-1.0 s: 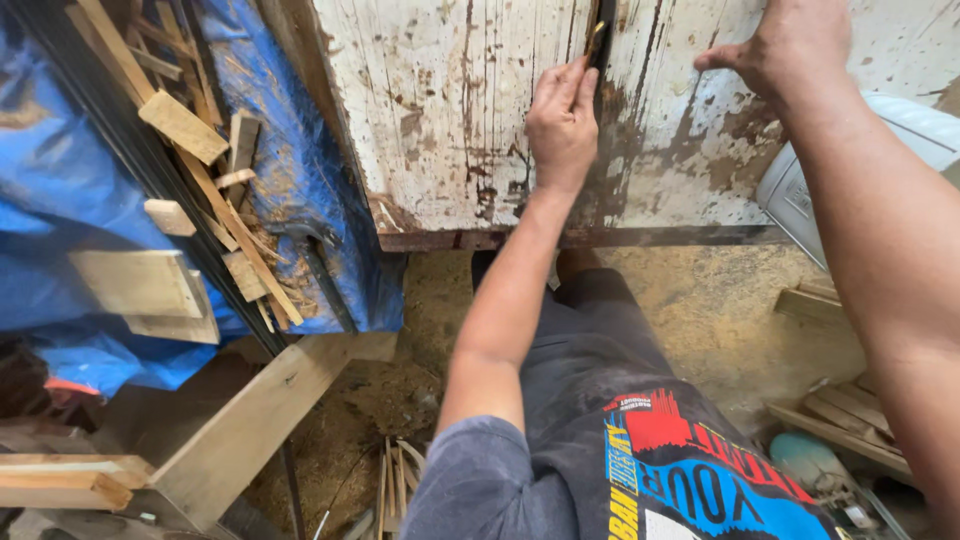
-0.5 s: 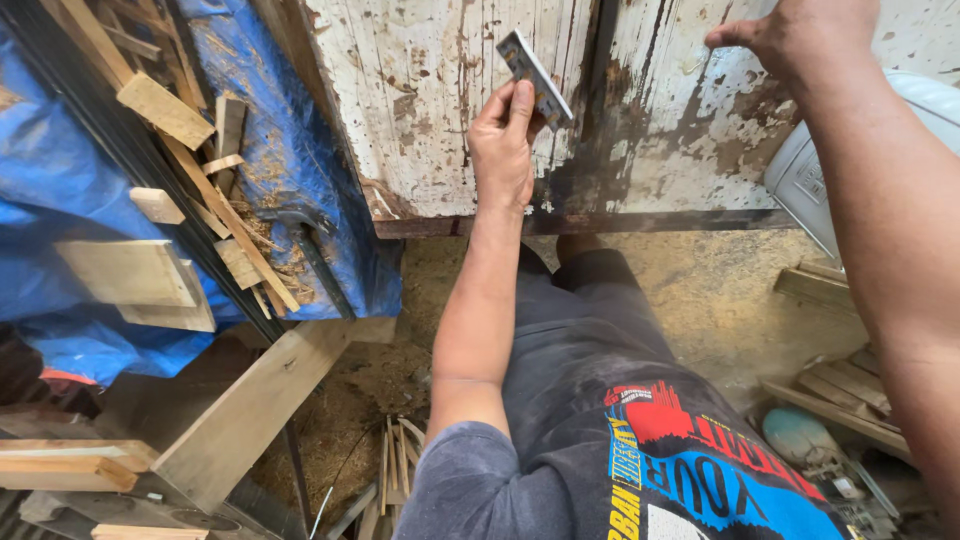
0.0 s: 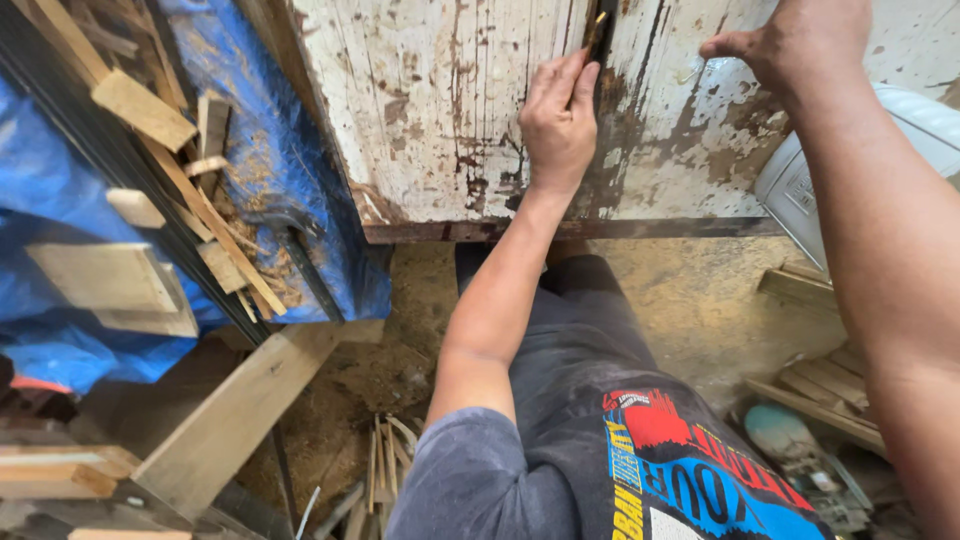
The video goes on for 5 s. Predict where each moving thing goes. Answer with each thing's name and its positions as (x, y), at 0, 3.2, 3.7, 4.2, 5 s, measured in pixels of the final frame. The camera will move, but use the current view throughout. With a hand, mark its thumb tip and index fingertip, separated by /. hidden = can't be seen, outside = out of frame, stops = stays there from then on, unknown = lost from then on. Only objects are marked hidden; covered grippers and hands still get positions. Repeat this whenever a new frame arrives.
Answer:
slotted metal planer blade: (595, 40) (614, 31) (614, 29) (617, 25) (611, 37)
left hand: (592, 69)/(589, 54) (607, 67)/(606, 46) (608, 64)/(609, 43) (609, 61)/(607, 39) (606, 56)/(604, 35)

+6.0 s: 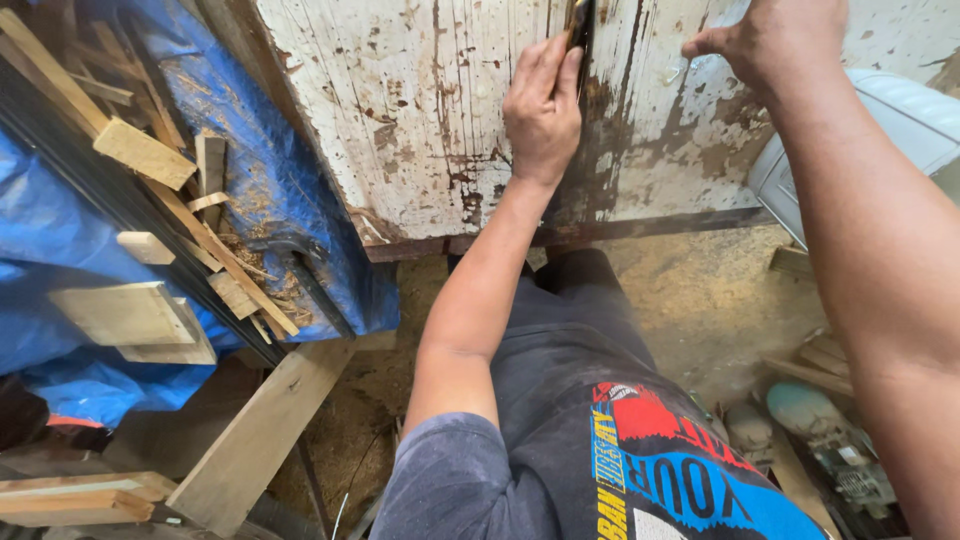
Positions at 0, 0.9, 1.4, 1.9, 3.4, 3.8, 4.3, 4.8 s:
slotted metal planer blade: (579, 25) (567, 20) (545, 27) (566, 28) hidden hidden (952, 384) (921, 453)
left hand: (576, 64)/(572, 44) (565, 47)/(563, 24) (547, 53)/(544, 40) (570, 52)/(568, 37) (738, 178)/(728, 170) (739, 156)/(728, 145) outside (898, 469)/(912, 436)

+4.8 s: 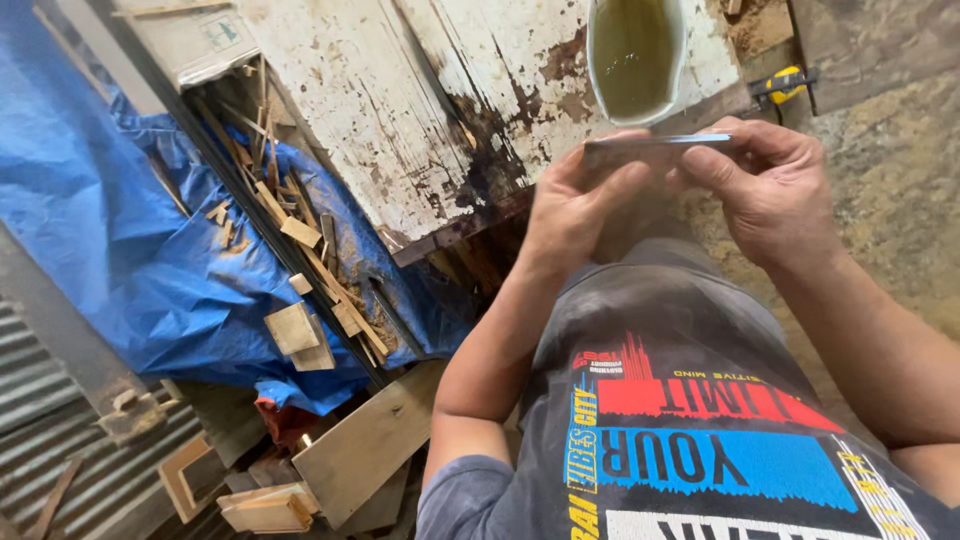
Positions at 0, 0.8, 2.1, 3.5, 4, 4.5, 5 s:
slotted metal planer blade: (657, 145) (602, 235) (592, 236) (613, 234) (599, 215) (612, 255) (625, 257)
left hand: (640, 168)/(644, 137) (575, 253)/(584, 231) (556, 256)/(553, 219) (621, 289)/(601, 259) (586, 279)/(574, 258) (561, 269)/(578, 259) (578, 280)/(581, 253)
right hand: (693, 156)/(690, 147) (640, 251)/(606, 234) (631, 243)/(601, 230) (636, 222)/(608, 178) (635, 212)/(619, 191) (633, 271)/(612, 245) (652, 272)/(637, 244)

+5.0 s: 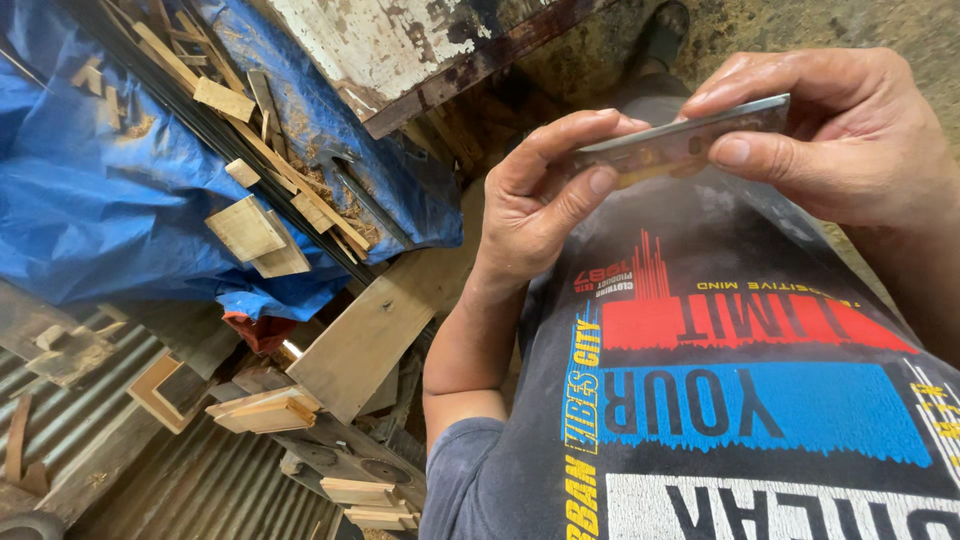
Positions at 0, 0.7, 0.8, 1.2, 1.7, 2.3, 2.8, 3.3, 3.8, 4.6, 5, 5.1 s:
slotted metal planer blade: (682, 139) (687, 156) (687, 154) (684, 155) (667, 129) (660, 120) (580, 54) outside outside outside outside outside
left hand: (607, 180)/(612, 138) (616, 192)/(625, 163) (615, 194)/(627, 162) (611, 191)/(625, 151) (602, 179)/(607, 136) (596, 170)/(602, 135) (551, 119)/(555, 95) (472, 51)/(480, 38) outside outside outside outside
right hand: (724, 159)/(704, 117) (716, 176)/(682, 149) (717, 178)/(679, 150) (727, 173)/(677, 147) (728, 132)/(670, 117) (718, 116)/(696, 90) (590, 69)/(589, 6) (507, 10)/outside outside outside outside outside

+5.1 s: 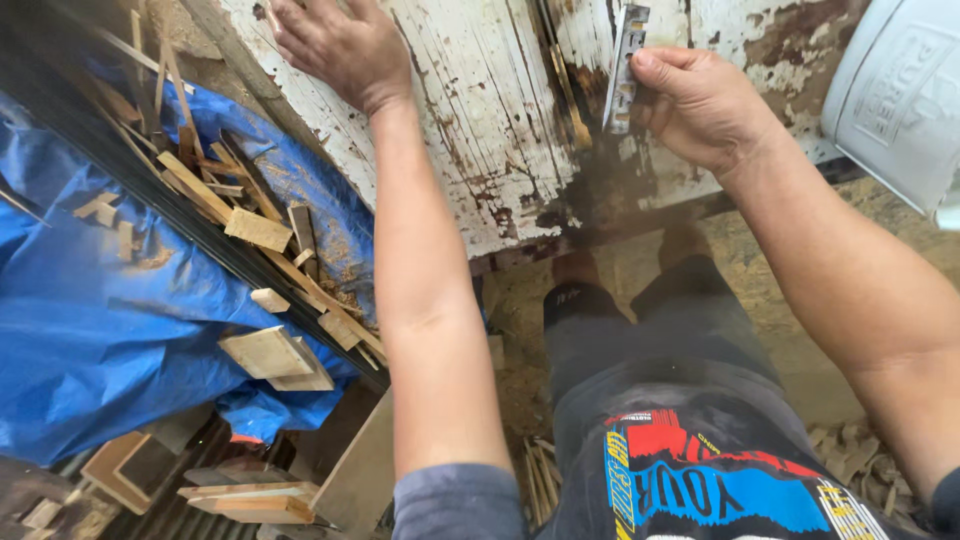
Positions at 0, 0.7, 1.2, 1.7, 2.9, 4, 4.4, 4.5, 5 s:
slotted metal planer blade: (624, 69) (572, 38) (578, 38) (618, 42) (579, 26) (577, 26) (573, 14) (574, 16) (568, 1)
right hand: (644, 57)/(624, 57) (578, 55)/(578, 45) (581, 52)/(583, 38) (627, 35)/(621, 40) (581, 43)/(584, 32) (579, 43)/(580, 31) (578, 40)/(578, 33) stops

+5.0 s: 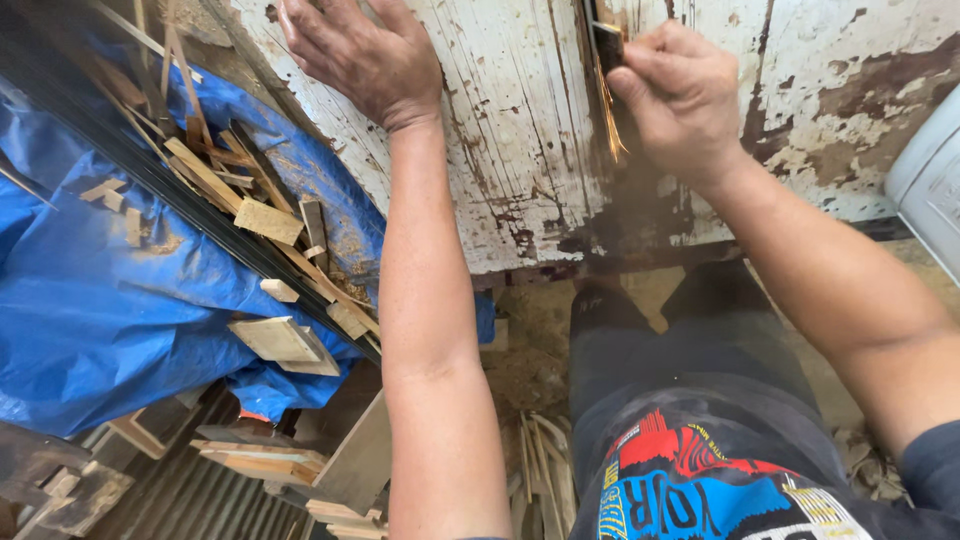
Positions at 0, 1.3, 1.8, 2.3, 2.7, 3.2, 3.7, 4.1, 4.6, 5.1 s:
slotted metal planer blade: (609, 50) (618, 46) (623, 52) (618, 32) (623, 57) (622, 44) outside outside outside (929, 238)
left hand: outside outside outside outside outside outside outside outside outside (465, 168)/(447, 131)
right hand: (614, 86)/(617, 80) (626, 71)/(623, 59) (629, 68)/(628, 59) (631, 68)/(627, 55) (630, 70)/(626, 59) (633, 74)/(632, 63) outside outside outside (959, 237)/(945, 224)

